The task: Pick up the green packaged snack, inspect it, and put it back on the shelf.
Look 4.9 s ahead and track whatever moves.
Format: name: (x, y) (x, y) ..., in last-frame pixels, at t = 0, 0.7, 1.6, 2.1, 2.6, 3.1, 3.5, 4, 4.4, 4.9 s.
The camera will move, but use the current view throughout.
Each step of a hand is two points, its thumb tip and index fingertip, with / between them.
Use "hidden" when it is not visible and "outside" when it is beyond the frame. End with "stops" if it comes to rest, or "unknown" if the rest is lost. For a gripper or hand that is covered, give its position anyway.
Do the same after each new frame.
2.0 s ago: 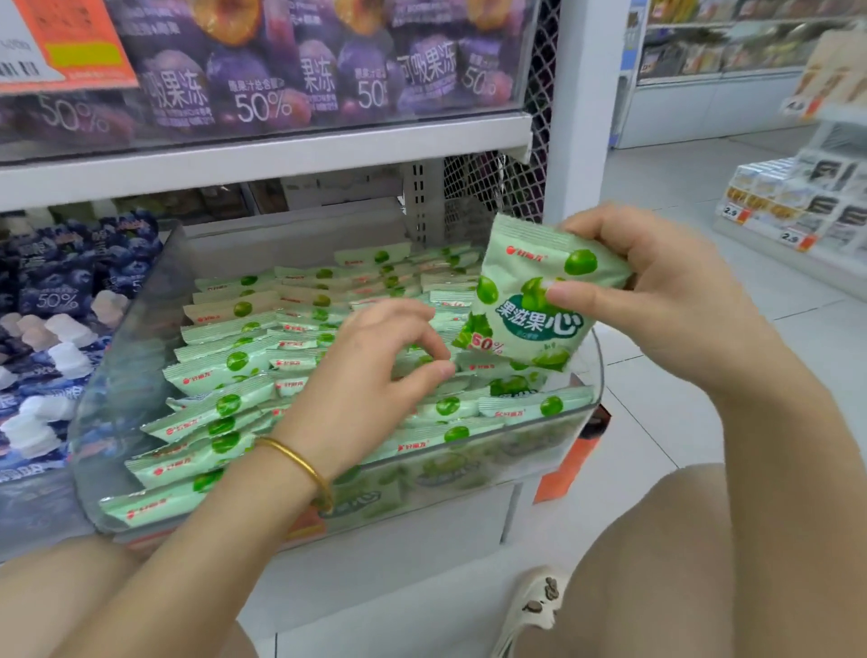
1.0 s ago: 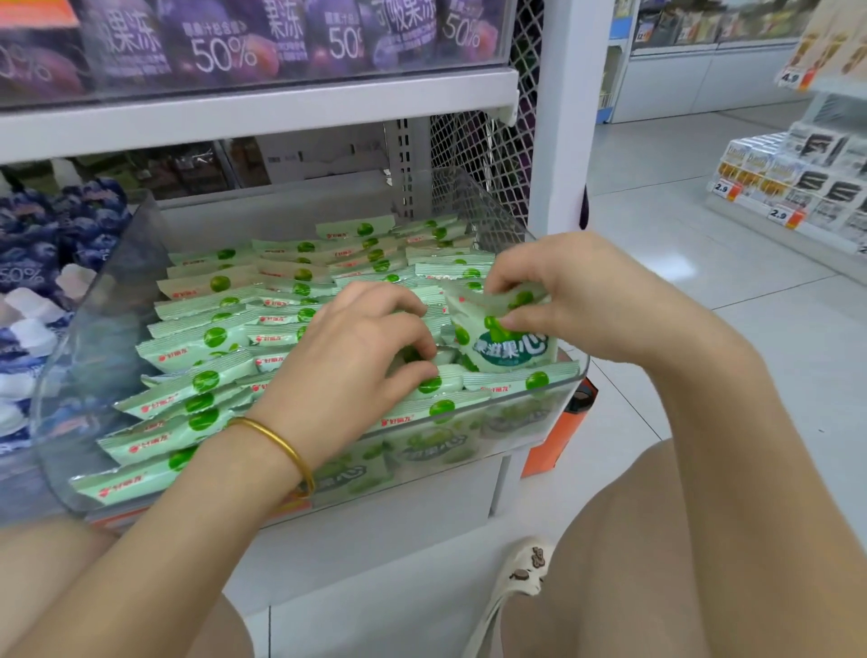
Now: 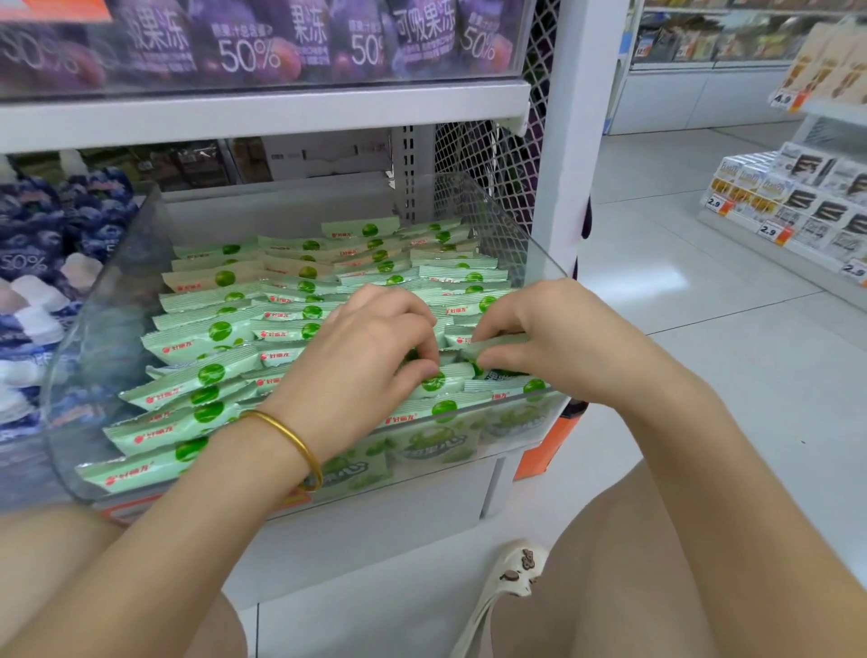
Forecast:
green candy packet: hidden hidden (410, 251) (352, 249) (312, 237) (341, 248) (343, 245) (330, 247) (373, 287) (498, 258)
left hand: (436, 369)/(431, 368) (428, 351)/(423, 357) (420, 290)/(402, 238) (342, 266)/(300, 217) (284, 265)/(294, 231) (326, 311)/(331, 242) (324, 308)/(325, 235) (293, 261)/(276, 236) (341, 279)/(352, 271) (421, 329)/(419, 337)
right hand: (468, 354)/(461, 340) (471, 364)/(477, 365) (430, 192)/(426, 193) (385, 215)/(393, 224) (359, 215)/(357, 213) (368, 218)/(353, 218) (372, 225)/(361, 216) (405, 207)/(370, 232) (393, 283)/(391, 231) (497, 257)/(486, 220)

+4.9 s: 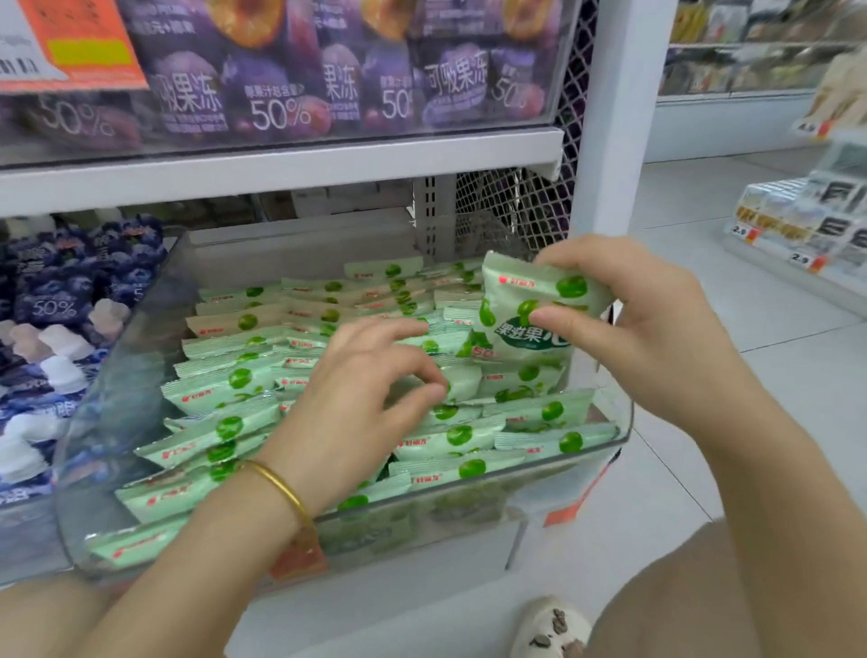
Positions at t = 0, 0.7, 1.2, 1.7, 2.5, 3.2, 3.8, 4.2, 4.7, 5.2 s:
green candy packet: (535, 312) (518, 386) stops
green candy packet: hidden hidden (505, 362) (502, 353) (353, 307) (287, 293) (313, 291) (319, 289) (329, 331) (378, 334)
left hand: (449, 381)/(447, 389) (444, 382)/(440, 394) (446, 379)/(441, 389) (434, 369)/(438, 365) (358, 327)/(386, 325) (338, 364)/(269, 223) (347, 345)/(311, 232) (341, 354)/(318, 227) (341, 305)/(400, 334) (402, 342)/(385, 304)
right hand: (532, 309)/(520, 269) (503, 369)/(491, 348) (510, 325)/(495, 321) (507, 304)/(498, 311) (410, 251)/(395, 233) (351, 369)/(353, 236) (381, 362)/(380, 235) (377, 361)/(386, 234) (389, 345)/(405, 302) (417, 295)/(418, 302)

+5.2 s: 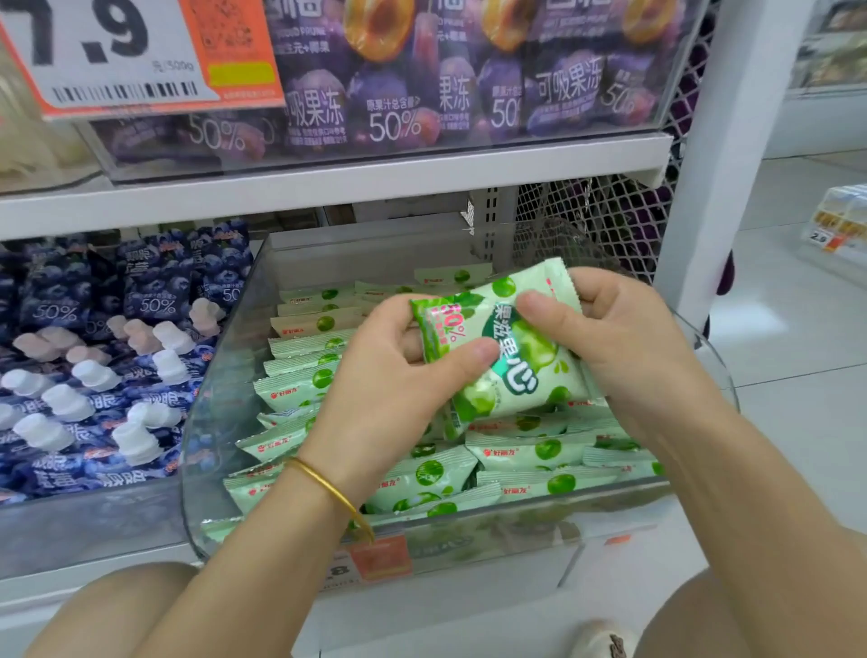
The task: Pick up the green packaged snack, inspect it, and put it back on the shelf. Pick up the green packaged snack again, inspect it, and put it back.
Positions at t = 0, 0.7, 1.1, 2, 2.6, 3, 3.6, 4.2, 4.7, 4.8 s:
green candy packet: (504, 345) (614, 320) (608, 345) (591, 368) (579, 389) (588, 386) stops
green candy packet: hidden hidden hidden hidden hidden (570, 368) (512, 324) (420, 328) (410, 330) (412, 330)
left hand: (504, 351)/(479, 312) (520, 380)/(539, 362) (516, 385)/(522, 387) (515, 369)/(514, 375) (511, 367)/(510, 373) (511, 367)/(512, 372) (520, 343)/(516, 302) (417, 380)/(425, 329) (394, 397)/(403, 325) (391, 390)/(406, 324)
right hand: (517, 305)/(509, 310) (624, 310)/(606, 279) (657, 320)/(615, 301) (606, 363)/(614, 352) (562, 383)/(555, 378) (568, 345)/(556, 342) (531, 257)/(523, 250) (434, 284)/(443, 318) (422, 282)/(441, 313) (431, 285)/(446, 317)

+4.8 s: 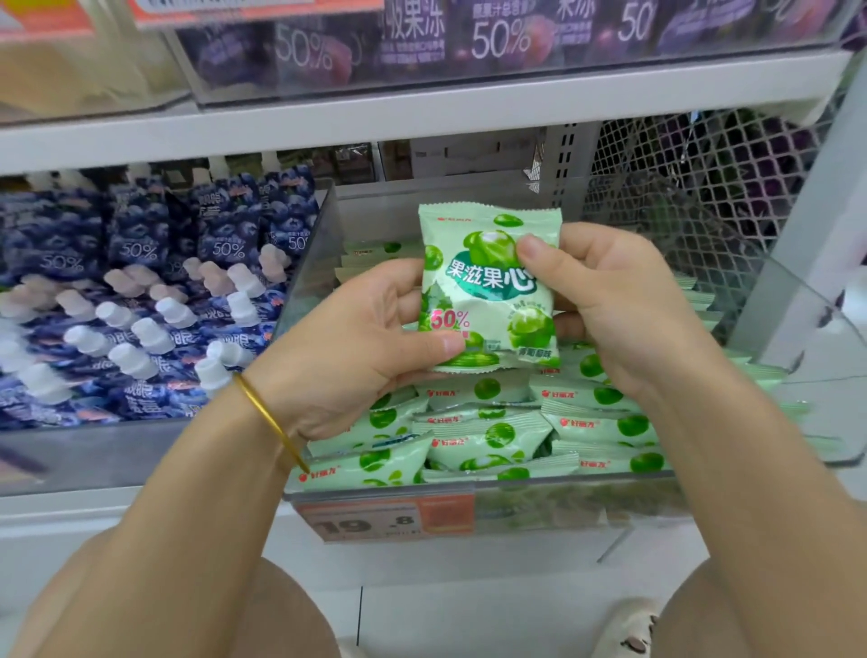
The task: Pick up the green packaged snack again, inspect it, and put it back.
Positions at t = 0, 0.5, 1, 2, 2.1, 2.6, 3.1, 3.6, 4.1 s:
green candy packet: (489, 285) (521, 247) (502, 260) (530, 263) (537, 264) (573, 273) (662, 272) (770, 274) (740, 289)
left hand: (468, 345)/(483, 278) (541, 336)/(497, 250) (479, 316)/(489, 261) (501, 342)/(505, 250) (506, 343)/(514, 252) (497, 271)/(512, 261) (557, 245)/(580, 273) (608, 319)/(612, 302) (612, 340)/(616, 337)
right hand: (515, 236)/(522, 275) (527, 243)/(542, 227) (537, 246)/(549, 216) (510, 266)/(553, 210) (509, 275)/(561, 210) (653, 244)/(622, 203) (659, 278)/(692, 250) (720, 254)/(723, 220) (729, 259)/(743, 231)

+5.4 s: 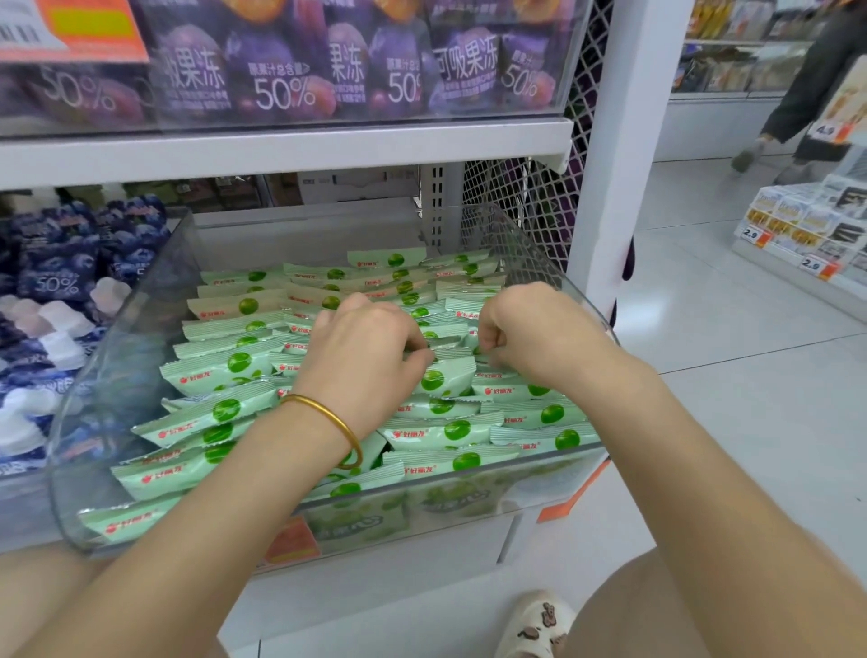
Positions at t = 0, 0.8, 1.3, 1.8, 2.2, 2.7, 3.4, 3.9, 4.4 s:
green candy packet: hidden (478, 325) (480, 295) (355, 276) (313, 287) (331, 281) (339, 273) (327, 289) (333, 305)
left hand: (434, 334)/(431, 341) (417, 335)/(426, 341) (416, 330)/(423, 314) (345, 292)/(346, 260) (327, 344)/(321, 272) (321, 370)/(305, 245) (314, 343)/(282, 235) (328, 336)/(318, 274) (301, 311)/(307, 278)
right hand: (495, 355)/(481, 356) (509, 312)/(493, 312) (506, 247)/(498, 252) (405, 236)/(399, 176) (337, 356)/(316, 241) (365, 354)/(338, 232) (374, 349)/(345, 222) (360, 302)/(338, 232) (354, 292)/(344, 276)

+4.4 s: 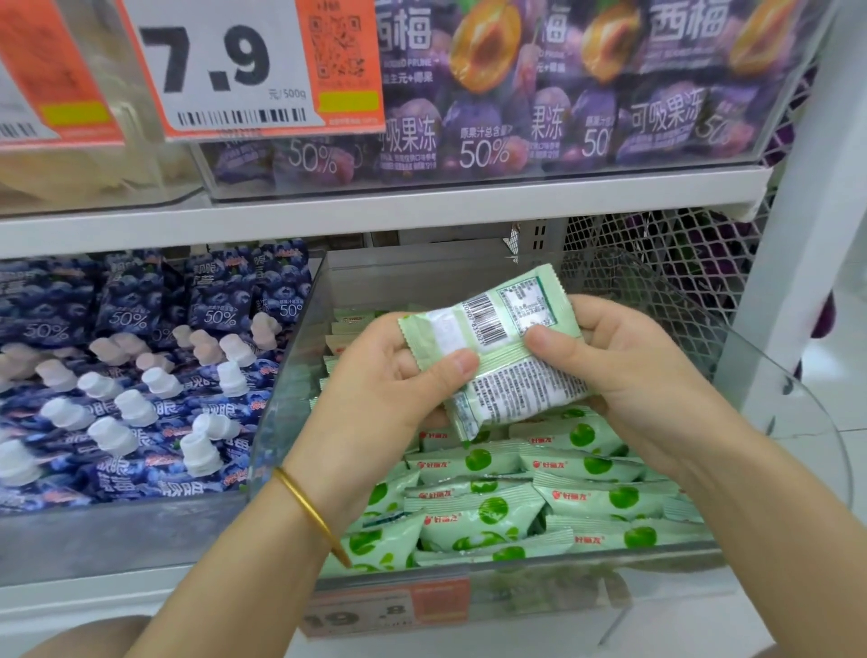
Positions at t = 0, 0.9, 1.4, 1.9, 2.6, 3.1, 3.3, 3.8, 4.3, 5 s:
green candy packet: (499, 353) (511, 345) (516, 347) (520, 350) (521, 351) (529, 347) (537, 346) (587, 356) (670, 325) (617, 372)
left hand: (474, 359)/(469, 324) (506, 385)/(484, 329) (484, 348)/(492, 343) (463, 338)/(495, 346) (494, 350)/(492, 351) (478, 375)/(495, 352) (528, 381)/(502, 336) (530, 329)/(515, 322) (574, 368)/(587, 334) (563, 380)/(556, 382)
right hand: (526, 342)/(503, 323) (538, 336)/(517, 308) (547, 337)/(521, 304) (549, 334)/(522, 307) (549, 339)/(527, 307) (555, 334)/(531, 305) (561, 335)/(539, 304) (612, 385)/(591, 305) (687, 310)/(675, 286) (658, 369)/(640, 371)

